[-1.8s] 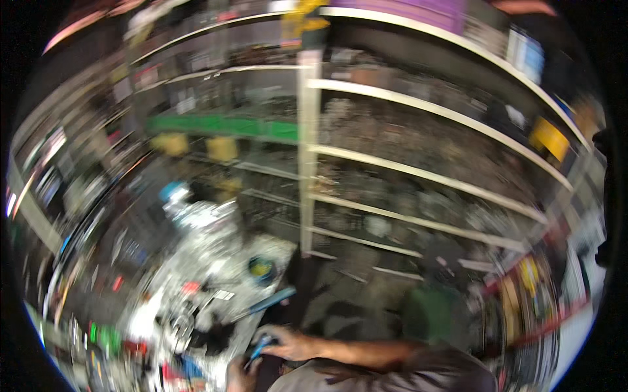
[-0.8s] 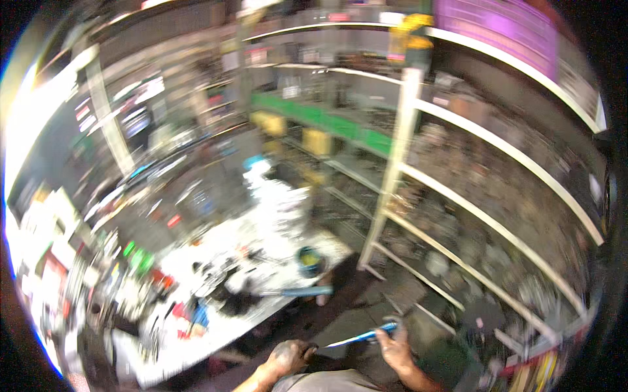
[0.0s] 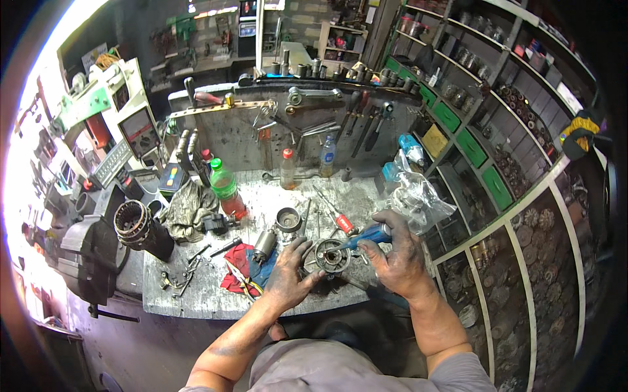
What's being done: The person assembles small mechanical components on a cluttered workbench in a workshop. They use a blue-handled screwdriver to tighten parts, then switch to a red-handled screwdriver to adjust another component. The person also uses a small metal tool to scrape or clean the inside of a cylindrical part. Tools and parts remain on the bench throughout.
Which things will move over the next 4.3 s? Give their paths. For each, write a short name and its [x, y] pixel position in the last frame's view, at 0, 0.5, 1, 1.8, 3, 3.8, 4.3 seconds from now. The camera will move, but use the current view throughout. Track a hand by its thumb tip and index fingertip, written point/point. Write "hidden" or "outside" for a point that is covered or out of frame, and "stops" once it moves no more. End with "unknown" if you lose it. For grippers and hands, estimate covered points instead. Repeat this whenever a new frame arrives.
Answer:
blue-handled screwdriver: [367, 237] [357, 224] [350, 226] [313, 229] [328, 225] [322, 228] [317, 229]
claw hammer with blue grip: [373, 293] [373, 293] [373, 293] [355, 276] [379, 161] [426, 186] [356, 277]
left hand: [320, 273]/[309, 244] [320, 280]/[305, 247] [322, 278]/[307, 246] [317, 249]/[315, 242] [323, 248]/[320, 235] [320, 252]/[318, 239] [318, 251]/[316, 238]
right hand: [362, 245]/[378, 216] [358, 235]/[360, 203] [350, 240]/[343, 208] [349, 274]/[350, 266] [379, 192]/[386, 179] [421, 213]/[422, 204] [360, 286]/[355, 271]

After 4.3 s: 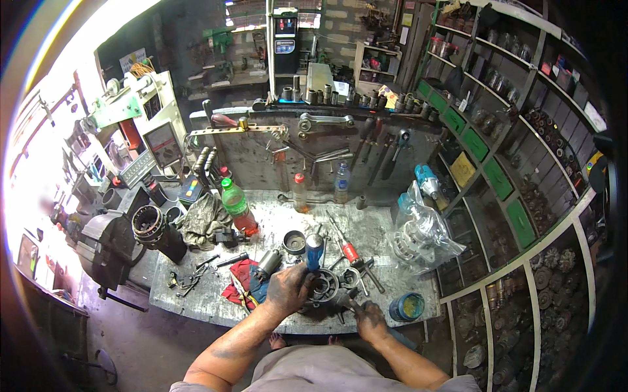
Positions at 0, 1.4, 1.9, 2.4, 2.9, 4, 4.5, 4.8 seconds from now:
blue-handled screwdriver: [314, 256] hidden [314, 268] [319, 262] [316, 254] [327, 243] [315, 253] [320, 256]
claw hammer with blue grip: [353, 307] [374, 324] stops
left hand: [312, 277]/[312, 264] [328, 314]/[315, 274] [306, 281]/[306, 260] [317, 279]/[318, 265] [318, 273]/[312, 263] [324, 265]/[318, 256] [318, 273]/[317, 260] [316, 272]/[316, 259]
right hand: [358, 315]/[355, 300] [338, 243]/[327, 262] [312, 259]/[320, 244] [306, 272]/[303, 254] [318, 251]/[315, 236] [328, 249]/[323, 223] [324, 269]/[310, 252] [334, 261]/[326, 243]

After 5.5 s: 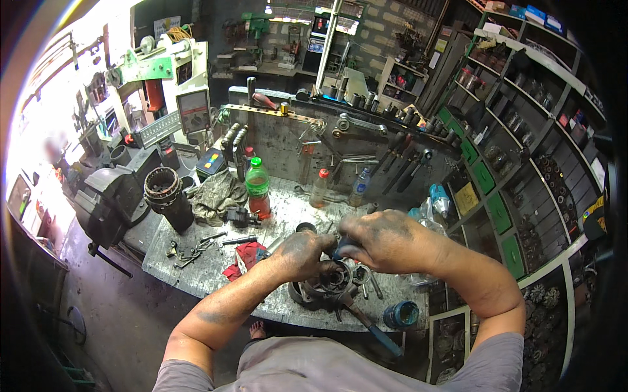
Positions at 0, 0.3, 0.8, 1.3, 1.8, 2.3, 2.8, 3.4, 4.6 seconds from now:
blue-handled screwdriver: [342, 248] [342, 246] [349, 258] [441, 269] [422, 289] [371, 270] [357, 263] [348, 266] [319, 261]
left hand: [333, 264]/[334, 249] [335, 261]/[329, 247] [327, 272]/[327, 267] [324, 242]/[320, 239] [319, 228]/[322, 219] [318, 296]/[315, 264] [323, 283]/[332, 273] [324, 283]/[328, 276] [317, 281]/[322, 274]
right hand: [355, 256]/[347, 232] [358, 251]/[348, 230] [356, 264]/[348, 247] [454, 277]/[468, 265] [430, 295]/[444, 282] [368, 283]/[383, 252] [341, 271]/[362, 243] [335, 273]/[355, 245] [384, 248]/[391, 239]

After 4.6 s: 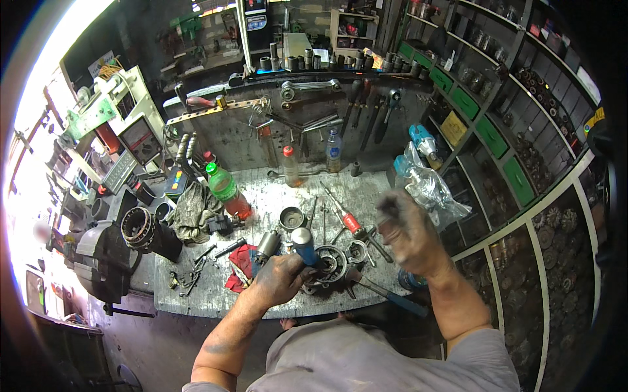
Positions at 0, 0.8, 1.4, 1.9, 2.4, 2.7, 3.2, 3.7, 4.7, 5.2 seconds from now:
blue-handled screwdriver: [306, 251] [299, 250] [328, 242] [327, 248] [325, 248] [320, 250] [331, 252] [323, 251] [295, 245] [307, 254]
claw hammer with blue grip: [387, 293] [399, 257] [436, 103] [373, 208] [422, 197] [372, 286] [383, 289] stops
left hand: [311, 273]/[313, 263] [308, 272]/[308, 263] [322, 267]/[320, 257] [322, 271]/[319, 260] [315, 273]/[320, 258] [310, 273]/[317, 258] [316, 277]/[322, 259] [336, 291]/[318, 245] [336, 294]/[318, 247] [316, 276]/[317, 263]
right hand: [366, 226]/[374, 208] [391, 272]/[384, 258] [413, 173]/[382, 129] [357, 243]/[344, 209] [410, 232]/[406, 214] [380, 293]/[371, 274] [351, 252]/[348, 232] [330, 255]/[338, 263] [312, 236]/[307, 236] [302, 260]/[290, 269]

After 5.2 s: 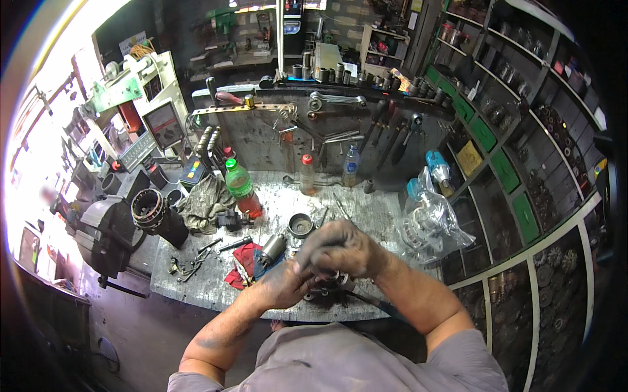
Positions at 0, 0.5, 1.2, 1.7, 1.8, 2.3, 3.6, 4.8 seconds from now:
blue-handled screwdriver: [314, 259] [319, 266] [319, 269] [319, 258] [321, 265] [336, 259] [410, 264] [419, 282]
left hand: [317, 283]/[320, 271] [316, 277]/[316, 267] [317, 278]/[321, 266] [318, 275]/[321, 262] [321, 278]/[321, 267] [327, 273]/[321, 262] [314, 284]/[312, 273] [304, 222]/[305, 216]
right hand: [310, 263]/[296, 270] [330, 276]/[313, 254] [317, 286]/[309, 259] [330, 277]/[319, 252] [318, 285]/[308, 258] [329, 281]/[337, 254] [420, 262]/[424, 257] [423, 290]/[426, 275]

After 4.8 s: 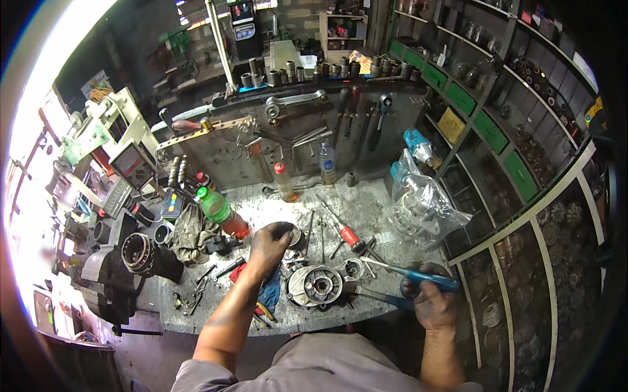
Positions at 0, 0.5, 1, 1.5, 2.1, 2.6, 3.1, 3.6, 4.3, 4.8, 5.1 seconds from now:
blue-handled screwdriver: [418, 276] [364, 268] [365, 259] [366, 270] [371, 273] [407, 272] [377, 302] [366, 304] [363, 313] [362, 266] [357, 239]
left hand: [291, 233]/[291, 226] [310, 289]/[299, 273] [308, 288]/[299, 276] [309, 289]/[305, 278] [305, 291]/[303, 282] [304, 235]/[304, 231] [294, 271]/[290, 251] [312, 298]/[304, 273] stops
right hand: [424, 284]/[424, 268] [360, 273]/[356, 261] [366, 262]/[362, 251] [364, 277]/[360, 266] [375, 276]/[371, 263] [415, 276]/[412, 262] [361, 307]/[358, 297] [348, 305]/[344, 296] [344, 316]/[344, 302] [343, 268]/[350, 266] [340, 245]/[343, 245]

